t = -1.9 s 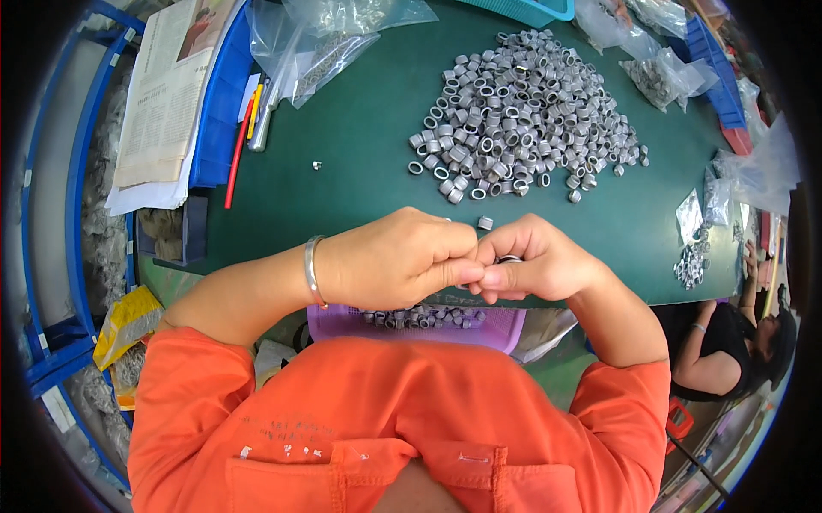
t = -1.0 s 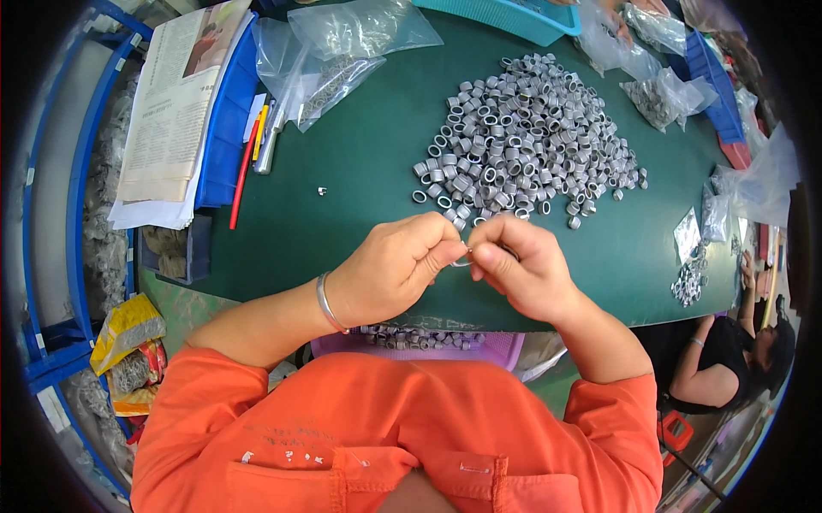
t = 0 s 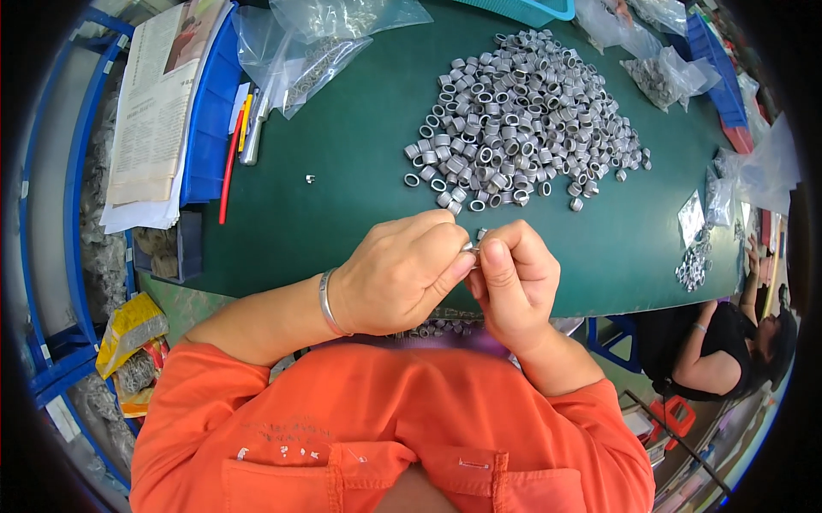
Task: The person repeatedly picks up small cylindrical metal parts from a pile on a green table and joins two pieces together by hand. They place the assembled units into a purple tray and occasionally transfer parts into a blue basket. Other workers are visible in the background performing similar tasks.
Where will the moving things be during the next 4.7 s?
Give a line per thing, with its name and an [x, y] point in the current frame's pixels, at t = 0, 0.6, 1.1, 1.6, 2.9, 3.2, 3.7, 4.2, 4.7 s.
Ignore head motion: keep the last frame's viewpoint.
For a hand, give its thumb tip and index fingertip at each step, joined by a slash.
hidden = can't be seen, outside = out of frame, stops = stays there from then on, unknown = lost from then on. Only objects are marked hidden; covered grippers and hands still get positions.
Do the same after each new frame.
linked shiny metal rings: [473, 253] [465, 212] [627, 62] [625, 26] hidden hidden hidden hidden hidden
left hand: [465, 256]/[454, 253] [450, 195]/[457, 230] [328, 195]/[348, 216] [301, 251]/[316, 262] [327, 249]/[339, 255] [330, 244]/[343, 249] [328, 246]/[343, 249] [337, 237]/[337, 228] [338, 246]/[337, 238]
right hand: [484, 240]/[481, 262] [487, 185]/[471, 207] [633, 36]/[628, 43] [658, 38]/outside [651, 5]/outside [606, 32]/[603, 20] [616, 15]/[622, 21] [553, 154]/[568, 113] [569, 140]/[589, 109]

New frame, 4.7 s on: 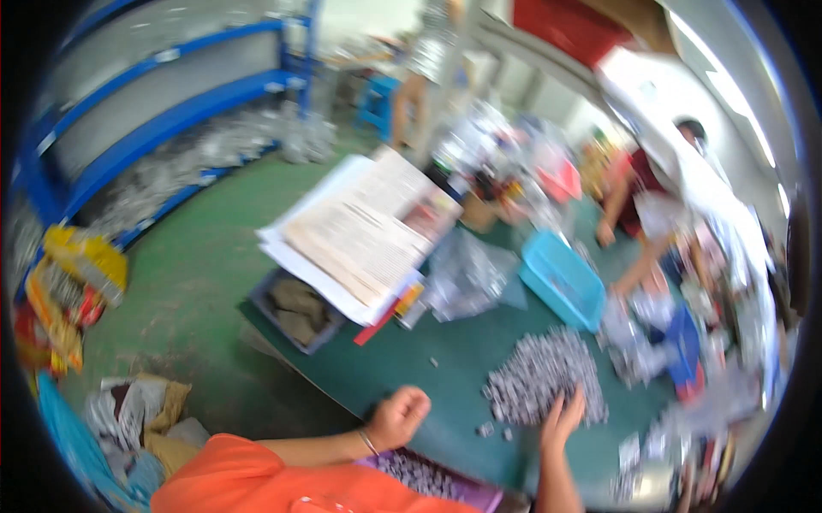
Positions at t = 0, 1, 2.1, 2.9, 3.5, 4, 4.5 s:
left hand: [425, 405]/[422, 400] [403, 410]/[401, 406] [405, 409]/[403, 406] [411, 411]/[409, 408] [409, 411]/[406, 408] [406, 412]/[403, 409] [424, 410]/[420, 406]
right hand: [565, 393]/[583, 377] [610, 319]/[612, 314] [631, 303]/[628, 301] [584, 224]/[580, 224] [635, 292]/[633, 294] [608, 317]/[609, 318] [612, 318]/[612, 317]

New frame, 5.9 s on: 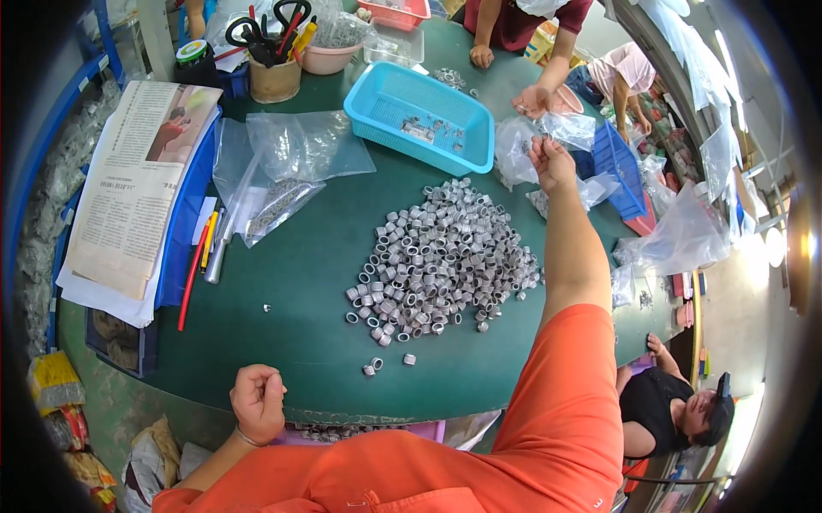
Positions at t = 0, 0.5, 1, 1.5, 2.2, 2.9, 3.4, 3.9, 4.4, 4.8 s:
clear plastic bag of metal rings: [514, 151] [514, 151] [514, 151] [514, 151] [514, 151] [514, 151] [513, 150] [520, 124] [522, 62] [522, 62]
right hand: [546, 139]/[542, 137] [542, 145]/[539, 138] [511, 176]/[523, 167] [542, 135]/[547, 125] [519, 129]/[522, 145] [514, 187]/[519, 181] [518, 136]/[521, 140] [549, 98]/[551, 100] [496, 106]/[498, 90] [474, 94]/[481, 81]

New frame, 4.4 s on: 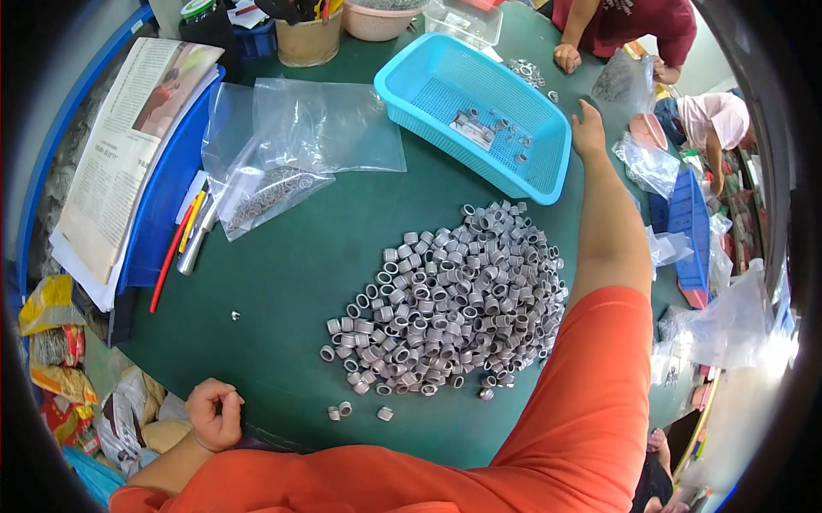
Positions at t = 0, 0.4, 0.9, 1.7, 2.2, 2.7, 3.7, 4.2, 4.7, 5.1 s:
shiny metal ring: hidden hidden [586, 150] [472, 273] [301, 417] [307, 431] hidden hidden hidden hidden
left hand: [229, 394]/[225, 389] [241, 402]/[233, 396] [245, 393]/[240, 395] [292, 415]/[297, 401] [281, 400]/[297, 404] [303, 436]/[311, 413] [280, 457]/[267, 444] [291, 468]/[274, 447] [294, 479]/[277, 456] [287, 484]/[280, 467]
right hand: [573, 116]/[578, 99] [549, 97]/[560, 83] [581, 155]/[583, 149] [290, 430]/[290, 420] [318, 432]/[315, 434] [316, 443]/[316, 435] [282, 458]/[282, 461] [286, 462]/[282, 460] [290, 469]/[291, 470] [286, 477]/[287, 482]

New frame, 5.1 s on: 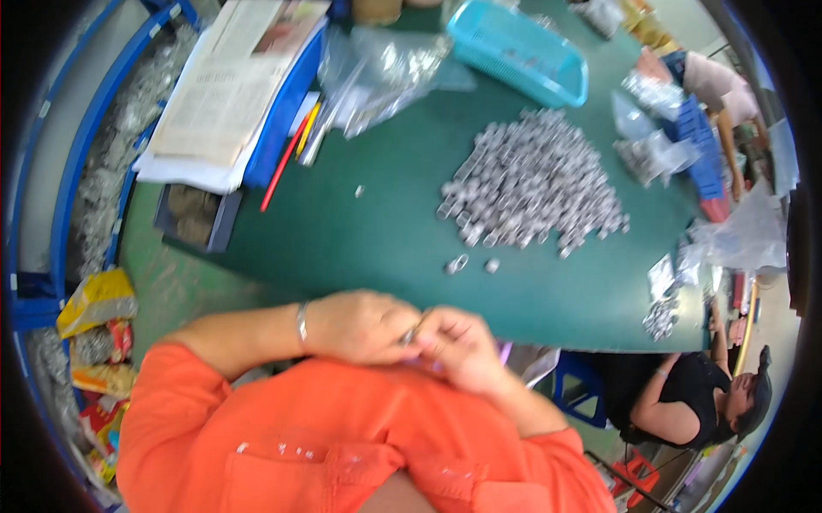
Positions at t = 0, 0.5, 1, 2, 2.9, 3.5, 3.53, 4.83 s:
shiny metal ring: hidden [437, 302] [431, 304] [427, 322] [422, 355] [428, 298] [429, 294] [542, 198]
small linked metal rings: hidden [434, 301] [430, 308] [424, 322] [419, 356] [422, 308] [423, 306] [482, 188]
left hand: [411, 350]/[407, 328] [416, 306]/[420, 295] [418, 307]/[419, 300] [418, 332]/[425, 309] [411, 359]/[421, 353] [422, 297]/[427, 299] [421, 291]/[425, 294] [472, 190]/[476, 180]
right hand: [416, 332]/[416, 340] [429, 311]/[448, 290] [431, 309]/[437, 297] [431, 319]/[438, 315] [420, 368]/[428, 350] [432, 309]/[436, 299] [435, 302]/[438, 292] [555, 220]/[541, 169]

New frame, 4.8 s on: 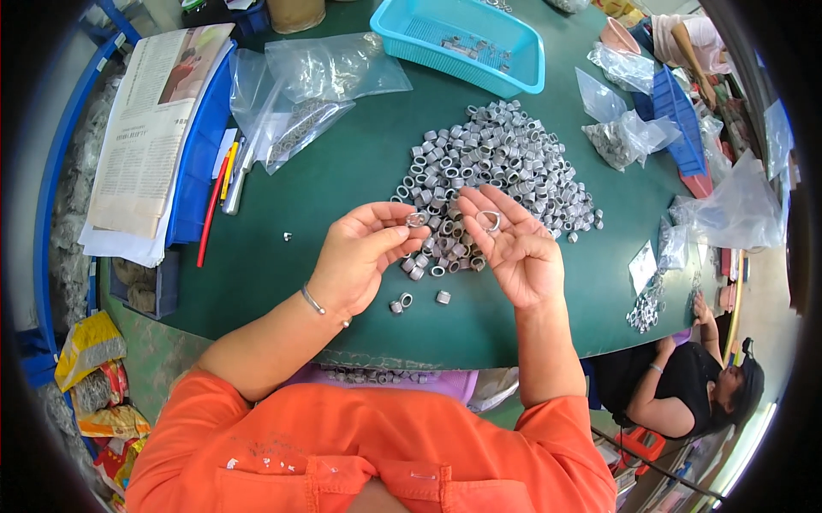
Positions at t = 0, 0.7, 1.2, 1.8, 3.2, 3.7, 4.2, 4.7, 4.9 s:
small linked metal rings: [416, 221] [390, 221] [391, 234] [386, 192] hidden hidden hidden hidden hidden
left hand: [404, 225]/[409, 211] [380, 225]/[382, 213] [379, 235]/[383, 222] [369, 201]/[373, 192] [364, 212]/[371, 205] [413, 255]/[416, 222] [424, 302]/[424, 272] [364, 311]/[363, 294] [377, 329]/[382, 309]
right hand: [506, 247]/[487, 185] [553, 77]/[551, 77] [566, 55]/[561, 55] [432, 139]/[422, 131] [589, 81]/[593, 76] [484, 177]/[480, 149] [427, 312]/[437, 263] [475, 314]/[485, 290] [460, 326]/[464, 303]

